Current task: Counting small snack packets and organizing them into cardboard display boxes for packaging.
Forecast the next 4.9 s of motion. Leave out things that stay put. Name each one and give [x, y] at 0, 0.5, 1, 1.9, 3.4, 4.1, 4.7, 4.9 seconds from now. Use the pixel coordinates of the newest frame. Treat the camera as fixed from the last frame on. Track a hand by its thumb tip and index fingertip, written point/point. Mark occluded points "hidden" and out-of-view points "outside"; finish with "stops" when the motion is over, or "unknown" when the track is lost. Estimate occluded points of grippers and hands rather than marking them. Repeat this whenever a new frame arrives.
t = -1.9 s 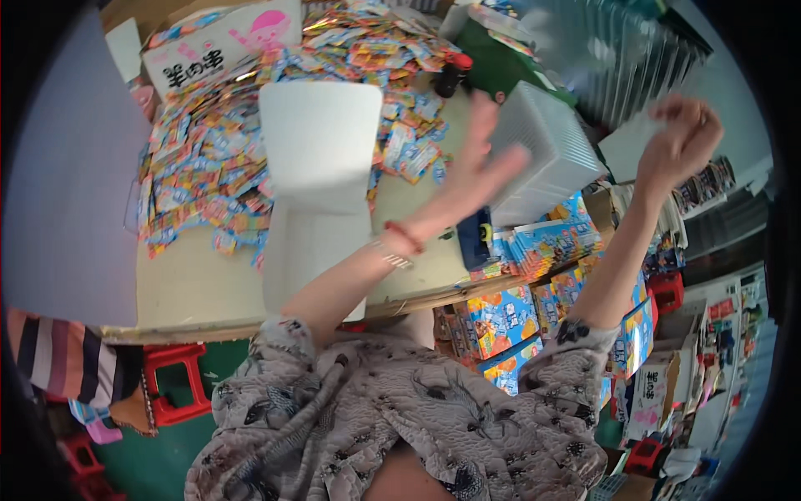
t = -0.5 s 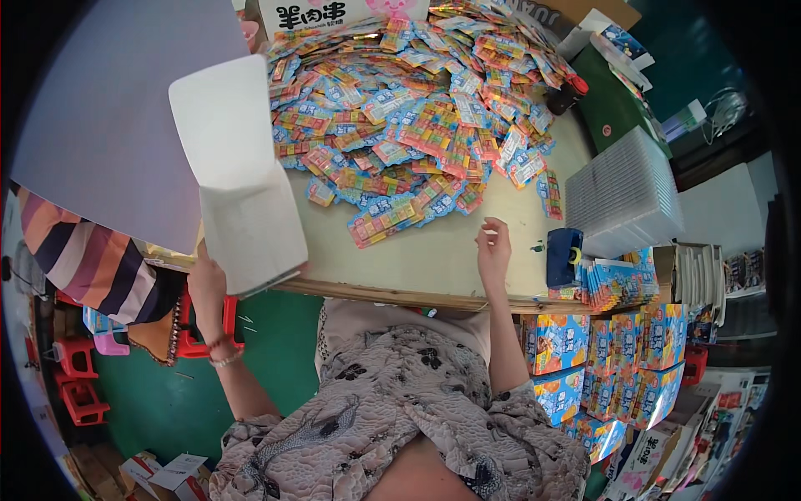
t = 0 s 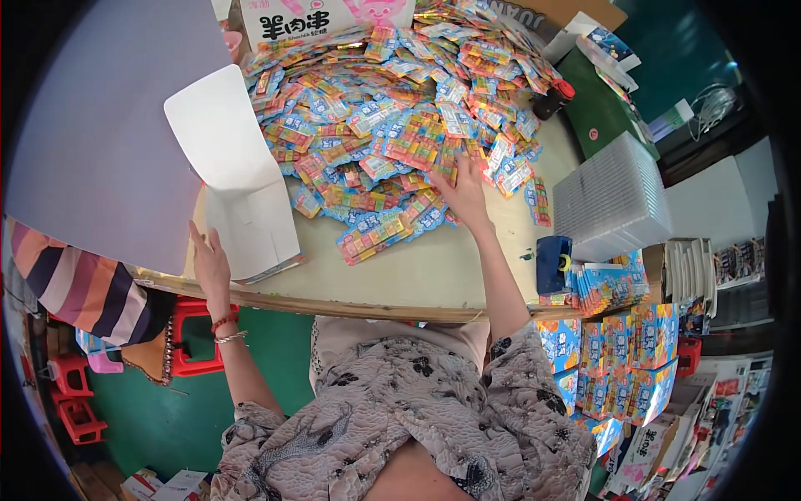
stack of colorful snack packets: hidden hidden [470, 165] [389, 125] [383, 225] [420, 278] [412, 286] [413, 280]
colorful snack packet: hidden hidden hidden hidden [419, 226] [484, 272] [417, 268] hidden
left hand: [211, 233]/[193, 222] [411, 137]/[377, 125] [427, 171]/[393, 140] [405, 141]/[385, 135] [394, 242]/[389, 219] [393, 290]/[408, 258] [394, 295]/[387, 236] [401, 299]/[378, 236]
right hand: [435, 177]/[455, 156] [431, 155]/[460, 144] [464, 165]/[484, 164] [404, 127]/[423, 115] [431, 211]/[437, 200] [499, 277]/[488, 273] [426, 257]/[418, 253] [436, 240]/[414, 251]

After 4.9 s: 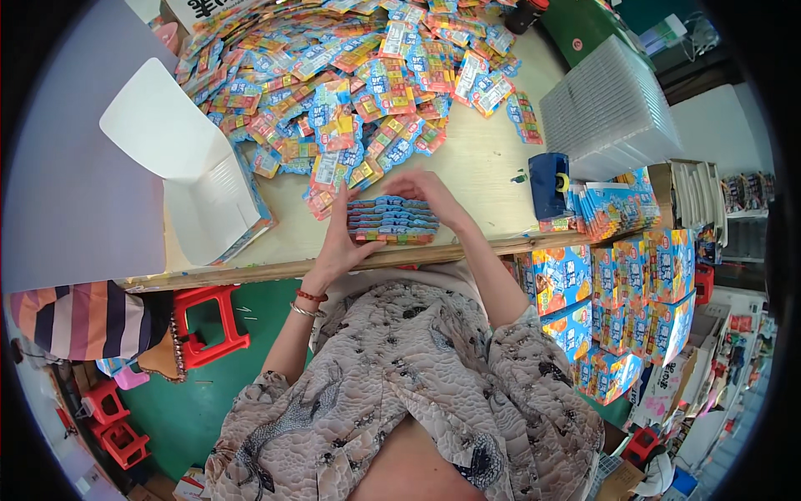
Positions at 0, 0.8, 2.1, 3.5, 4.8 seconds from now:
stack of colorful snack packets: [392, 220] [395, 229] [389, 235] [368, 231] [365, 235]
left hand: [383, 243]/[345, 180] [378, 252]/[360, 196] [375, 254]/[364, 220] [361, 251]/[344, 218] [353, 258]/[339, 227]
right hand: [409, 172]/[388, 188] [439, 210]/[411, 202] [418, 207]/[404, 208] [329, 129]/[341, 96] [350, 191]/[331, 158]

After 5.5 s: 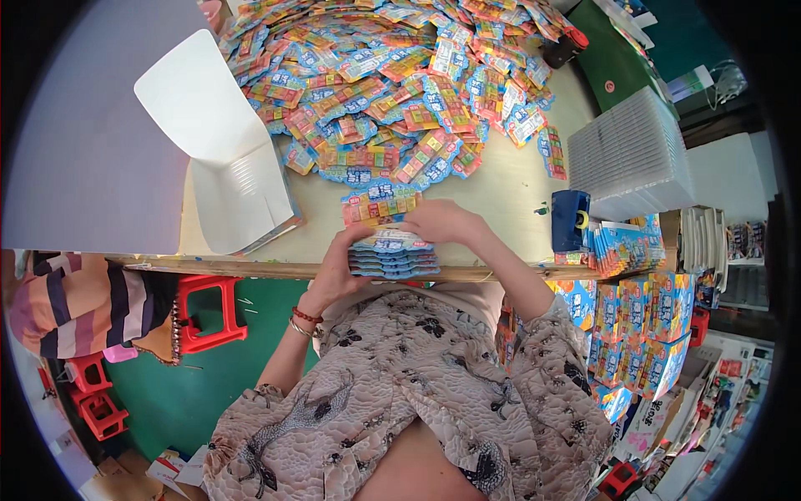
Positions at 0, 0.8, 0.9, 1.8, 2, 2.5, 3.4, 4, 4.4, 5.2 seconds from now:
stack of colorful snack packets: [392, 258] [396, 235] [396, 236] [394, 237] [395, 238] [402, 238] [407, 236] stops
colorful snack packet: [358, 164] [358, 164] [358, 164] [361, 168] [397, 190] [411, 201] hidden hidden hidden hidden
colorful snack packet: hidden hidden hidden [452, 150] [452, 150] [452, 150] [415, 208] hidden hidden hidden
left hand: [377, 274]/[371, 235] [384, 263]/[368, 212] [384, 264]/[370, 213] [382, 264]/[369, 214] [383, 261]/[370, 211] [388, 264]/[379, 206] [387, 264]/[387, 205] [394, 265]/[368, 182] stops
right hand: [406, 234]/[413, 228] [441, 172]/[445, 184] [444, 171]/[447, 180] [369, 181]/[365, 155] [414, 198]/[414, 193] [465, 163]/[470, 176] [407, 165]/[407, 163] [460, 202]/[430, 189] [464, 203]/[436, 186] [446, 233]/[444, 205]

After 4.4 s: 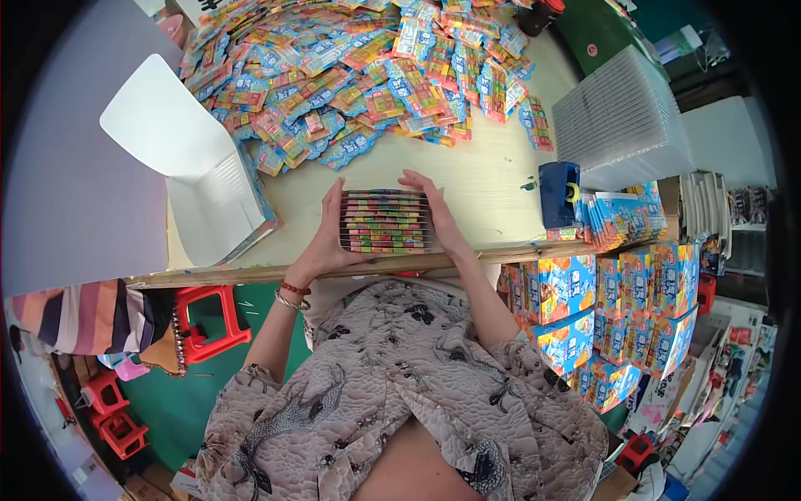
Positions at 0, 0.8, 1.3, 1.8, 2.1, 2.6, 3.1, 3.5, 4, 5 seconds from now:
stack of colorful snack packets: [386, 222] [383, 223] [383, 221] [384, 220] [384, 218] [389, 233] [199, 199] [230, 205] [239, 219] [247, 218]
left hand: [375, 256]/[335, 177] [374, 258]/[333, 178] [374, 259]/[337, 179] [373, 259]/[341, 179] [370, 256]/[336, 177] [369, 262]/[357, 203] [210, 236]/[170, 192] [231, 239]/[203, 192] [233, 238]/[219, 200] [235, 254]/[242, 182]
right hand: [439, 185]/[410, 170] [425, 218]/[420, 189] [425, 211]/[419, 186] [428, 207]/[425, 182] [427, 207]/[426, 180] [436, 208]/[427, 190] [214, 183]/[213, 146] [258, 210]/[246, 191] [263, 210]/[258, 212] [270, 222]/[275, 222]

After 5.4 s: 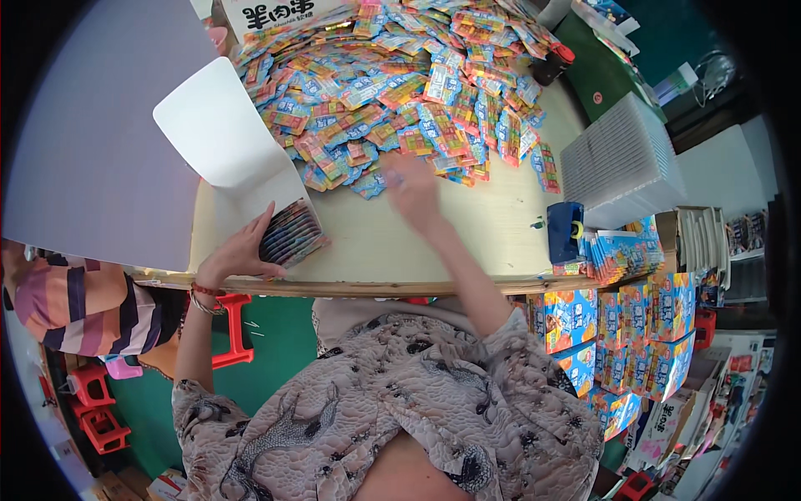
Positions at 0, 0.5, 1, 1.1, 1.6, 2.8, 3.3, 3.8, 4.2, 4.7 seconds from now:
stack of colorful snack packets: hidden hidden hidden hidden [481, 111] [491, 131] [516, 177] [434, 224] [428, 208] [408, 232]
left hand: [280, 280]/[269, 202] [417, 177]/[416, 149] [452, 122]/[436, 98] [454, 123]/[443, 101] [472, 134]/[462, 116] [487, 157]/[469, 112] [486, 179]/[495, 162] [413, 243]/[417, 221] [411, 229]/[404, 202] [400, 248]/[386, 215]
right hand: [378, 178]/[384, 162] [423, 158]/[449, 128] [482, 147]/[506, 121] [493, 142]/[516, 121] [487, 116]/[506, 101] [499, 134]/[504, 121] [516, 189]/[532, 170] [455, 242]/[467, 203] [463, 198]/[461, 177] [442, 218]/[438, 213]

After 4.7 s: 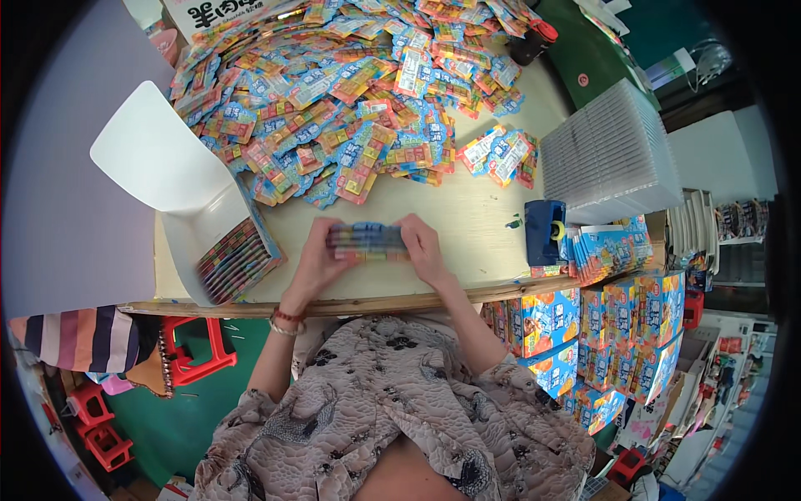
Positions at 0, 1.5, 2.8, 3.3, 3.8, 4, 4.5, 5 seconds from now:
stack of colorful snack packets: [369, 240] [388, 209] [375, 242] stops
colorful snack packet: hidden hidden [374, 152] [380, 125] [375, 117] [386, 132] [381, 202] hidden
left hand: [363, 258]/[344, 224] [378, 239]/[344, 174] [367, 267]/[347, 226] [368, 270]/[351, 227] [367, 269]/[350, 225] [367, 269]/[351, 226] [365, 266]/[350, 224] [368, 269]/[336, 202]
right hand: [406, 224]/[402, 217] [411, 200]/[412, 184] [379, 162]/[397, 161] [407, 137]/[399, 123] [406, 124]/[405, 116] [418, 134]/[416, 129] [410, 204]/[405, 186] [413, 222]/[402, 219]

